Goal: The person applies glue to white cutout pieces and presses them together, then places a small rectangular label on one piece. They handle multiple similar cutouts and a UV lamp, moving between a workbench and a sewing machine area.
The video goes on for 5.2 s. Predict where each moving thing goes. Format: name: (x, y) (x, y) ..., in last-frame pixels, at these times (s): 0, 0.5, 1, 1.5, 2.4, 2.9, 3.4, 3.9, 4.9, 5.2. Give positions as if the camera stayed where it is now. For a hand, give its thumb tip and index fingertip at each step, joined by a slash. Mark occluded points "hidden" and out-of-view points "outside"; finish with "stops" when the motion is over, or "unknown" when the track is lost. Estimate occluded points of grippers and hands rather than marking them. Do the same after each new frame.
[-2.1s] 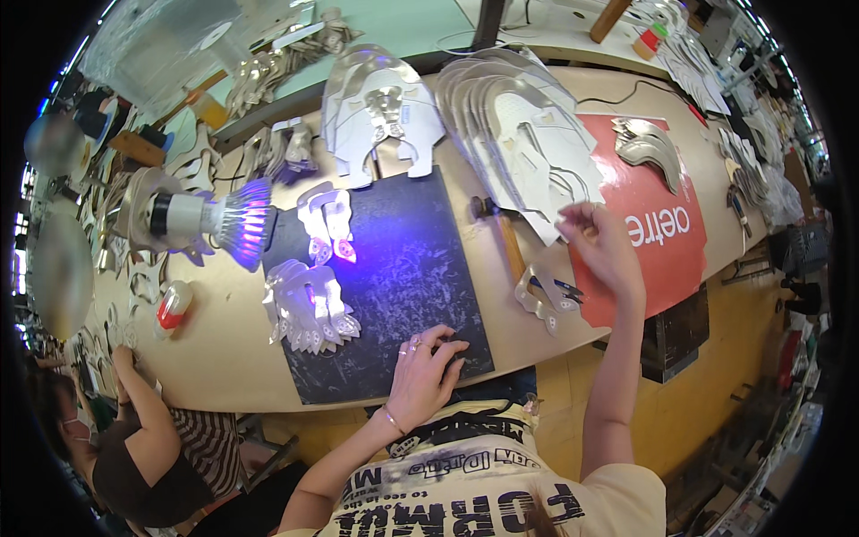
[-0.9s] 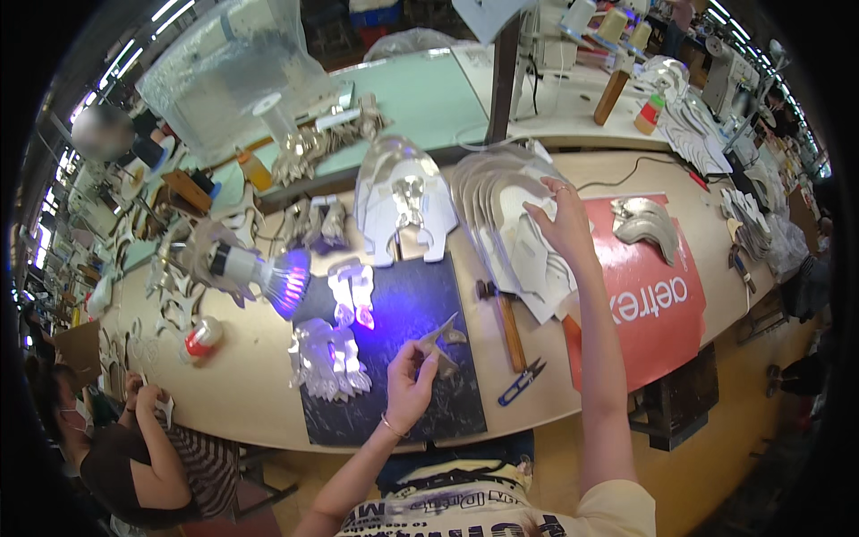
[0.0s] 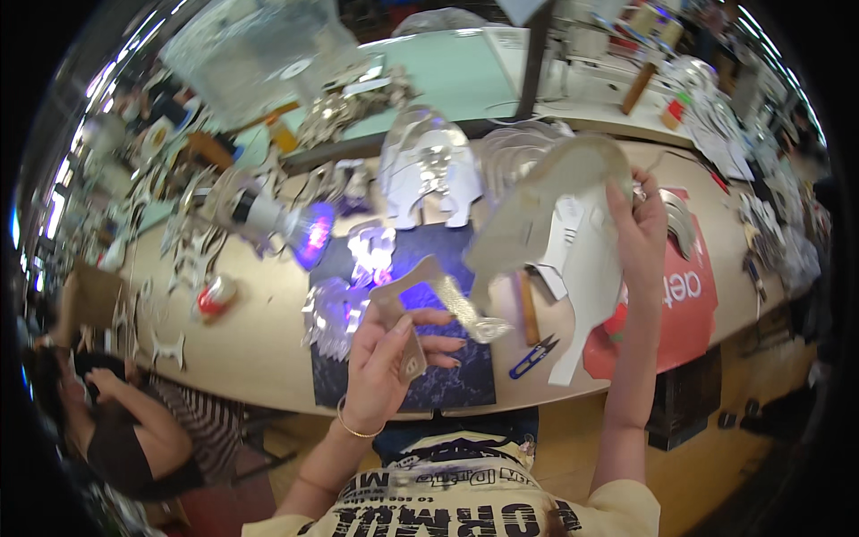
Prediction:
gold U-shaped eyelet piece: (427, 289) (440, 299) (454, 308) (475, 311) (466, 323) (465, 326) (458, 324) (447, 311) (409, 318) (442, 306)
white shoe upper cutout: (564, 235) (500, 305) stops
left hand: (397, 323)/(410, 299) (402, 318)/(429, 300) (419, 328)/(443, 301) (437, 332)/(465, 306) (420, 332)/(456, 311) (419, 338)/(451, 313) (413, 336)/(446, 312) (403, 316)/(435, 301) (384, 323)/(406, 313) (421, 308)/(433, 293)
right hand: (611, 187)/(615, 170) (515, 335)/(475, 334) (519, 356)/(493, 342) (539, 360)/(517, 346) (538, 372)/(514, 350) (532, 378)/(508, 352) (526, 373)/(504, 352) (507, 353)/(489, 335) (468, 327)/(476, 306) (457, 306)/(437, 297)

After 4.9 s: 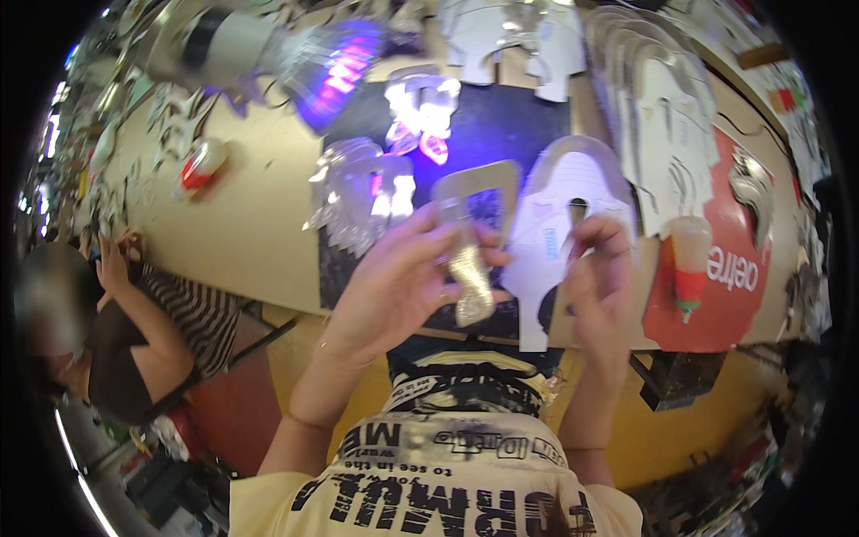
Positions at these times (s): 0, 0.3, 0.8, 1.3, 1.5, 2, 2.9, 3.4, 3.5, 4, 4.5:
gold U-shaped eyelet piece: (475, 222) (525, 215) (515, 205) (498, 196) (500, 214) (455, 294) (472, 252) (472, 257) (465, 280) (528, 460) (595, 495)
left hand: (439, 230)/(472, 214) (510, 223)/(522, 195) (490, 206)/(504, 182) (473, 201)/(484, 178) (471, 224)/(485, 196) (454, 300)/(446, 288) (471, 262)/(470, 249) (459, 264)/(467, 252) (444, 284)/(455, 269) (514, 472)/(512, 465) (575, 509)/(576, 502)
right hand: (559, 258)/(575, 230) (553, 224)/(516, 195) (542, 213)/(524, 220) (530, 209)/(513, 220) (530, 229)/(513, 235) (460, 316)/(467, 307) (468, 262)/(485, 256) (477, 288)/(485, 286) (476, 315)/(482, 311) outside unknown

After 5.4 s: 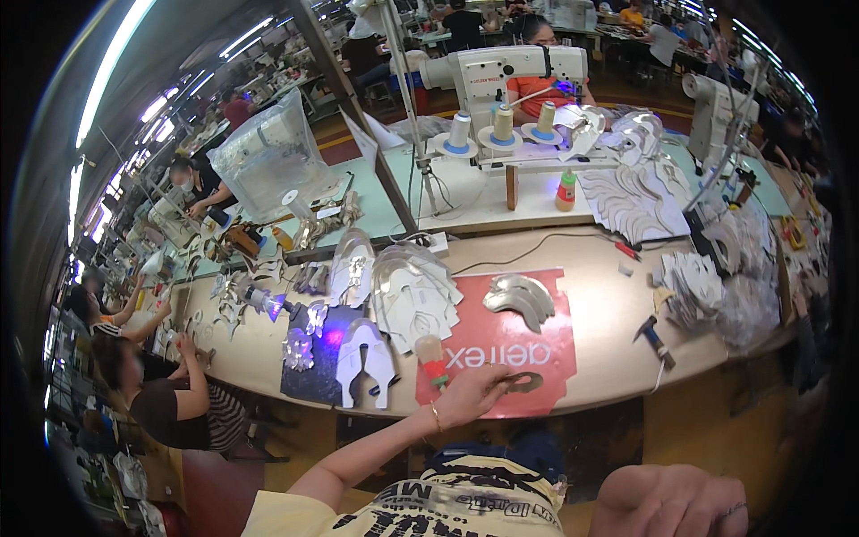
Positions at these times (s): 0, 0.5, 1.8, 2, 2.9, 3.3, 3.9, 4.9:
gold U-shaped eyelet piece: (523, 381) (602, 226) (618, 161) (619, 161) (614, 153) (609, 149) stops
left hand: (509, 384)/(515, 376) (600, 242)/(602, 234) (611, 155)/(611, 149) (613, 155)/(612, 149) (610, 151)/(605, 148) stops

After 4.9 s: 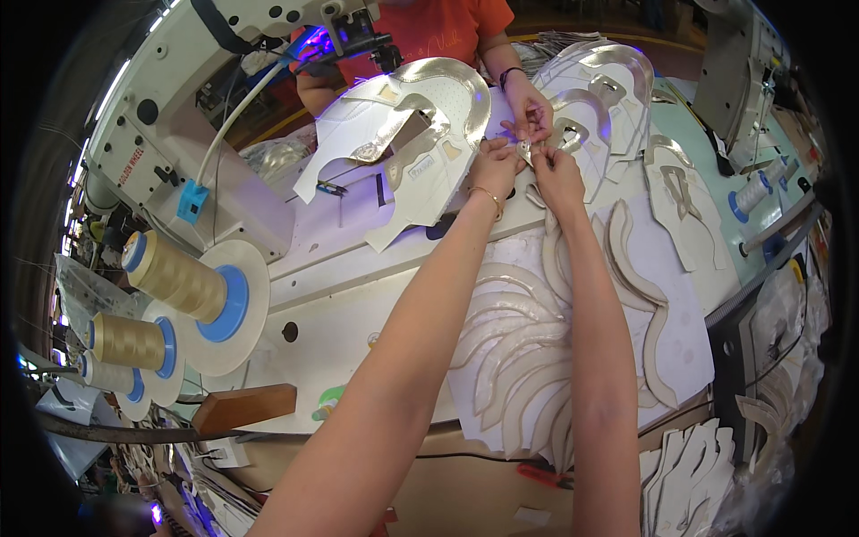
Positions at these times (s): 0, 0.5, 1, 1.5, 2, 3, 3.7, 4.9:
left hand: (517, 155)/(505, 141) (516, 149)/(508, 145) (515, 150)/(511, 150) (515, 151)/(511, 151) (504, 140)/(511, 150) outside outside (212, 524)/(206, 516)
right hand: (533, 150)/(533, 157) (532, 151)/(533, 156) (531, 153)/(531, 158) (537, 149)/(537, 158) (575, 136)/(549, 137) (580, 405)/(585, 379) outside outside

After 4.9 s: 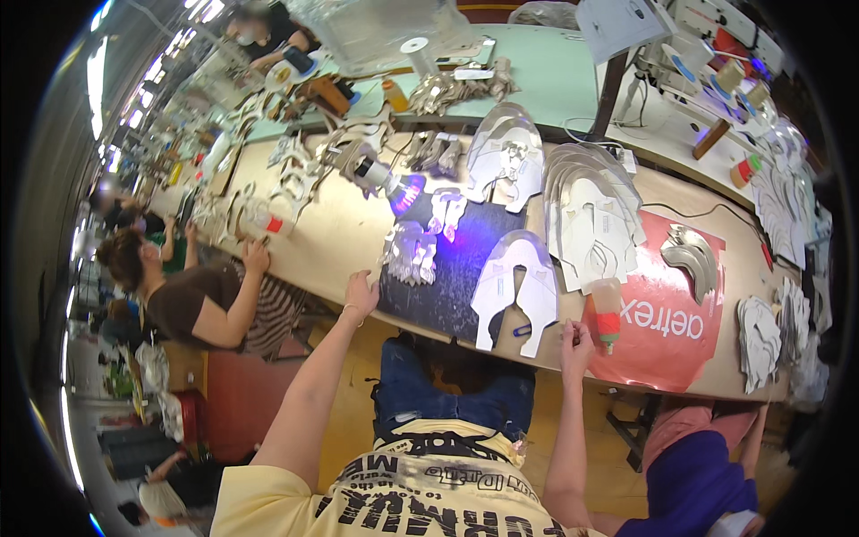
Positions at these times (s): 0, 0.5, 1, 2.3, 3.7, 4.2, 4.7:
white shoe upper cutout: (517, 285) (517, 285) (517, 285) (517, 285) (543, 292) (528, 288) (568, 198)
left hand: (376, 283)/(368, 271) (375, 267)/(363, 250) (375, 261)/(364, 246) (375, 254)/(367, 240) (379, 268)/(372, 251) stops
right hand: (570, 324)/(568, 327) (577, 325)/(575, 337) (550, 357)/(549, 361) (450, 401)/(457, 402) (558, 281)/(578, 278) (544, 285)/(552, 284) (591, 205)/(602, 191)

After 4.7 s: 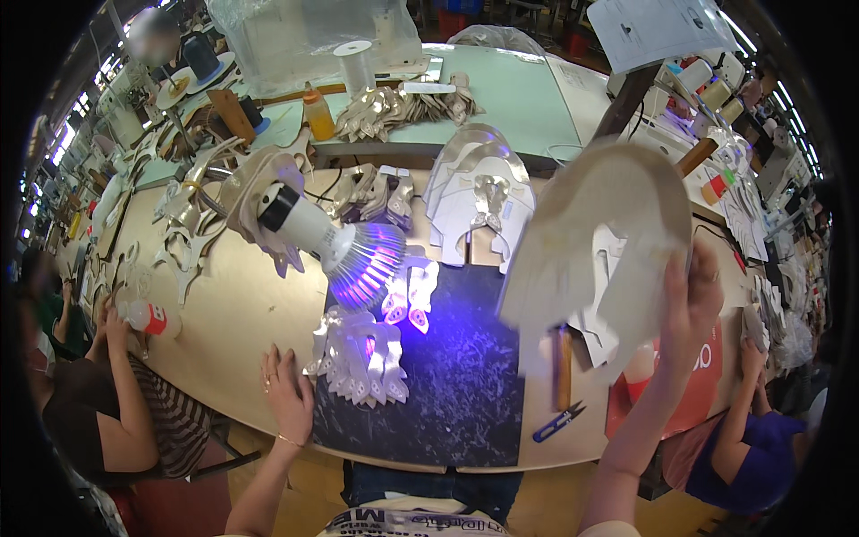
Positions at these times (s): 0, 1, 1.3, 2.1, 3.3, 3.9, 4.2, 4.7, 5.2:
white shoe upper cutout: (597, 248) (609, 272) (609, 272) (609, 272) (609, 272) (609, 272) (609, 272) (606, 279) (607, 280)
small bunch of white uppers with gold eyelet trim: (483, 199) (493, 209) (504, 194) (561, 43) (480, 195) stops
stack of white uppers with gold trim: (470, 148) (470, 148) (470, 148) (479, 192) (482, 135) stops
UV lamp: (342, 250) (342, 250) (342, 250) (342, 250) (342, 241) (316, 286) (307, 287) stops
fanned stack of gold eyelet pieces: (360, 357) (360, 357) (360, 357) (360, 357) (367, 355) (368, 360) (370, 357) (354, 340) (349, 331)
left hand: (301, 378)/(289, 353) (303, 383)/(286, 357) (365, 404)/(378, 384) (450, 175)/(444, 161) (358, 336)/(335, 301) (368, 328)/(361, 298) (366, 334)/(343, 299) (344, 321)/(339, 298) (336, 307)/(332, 283)
right hand: (669, 257)/(675, 235) (506, 183)/(525, 167) (528, 156)/(541, 138) (589, 55)/(599, 41) (392, 256)/(400, 210) (343, 334)/(374, 264) (537, 273)/(552, 246) (603, 234)/(623, 225) (621, 235)/(634, 229)

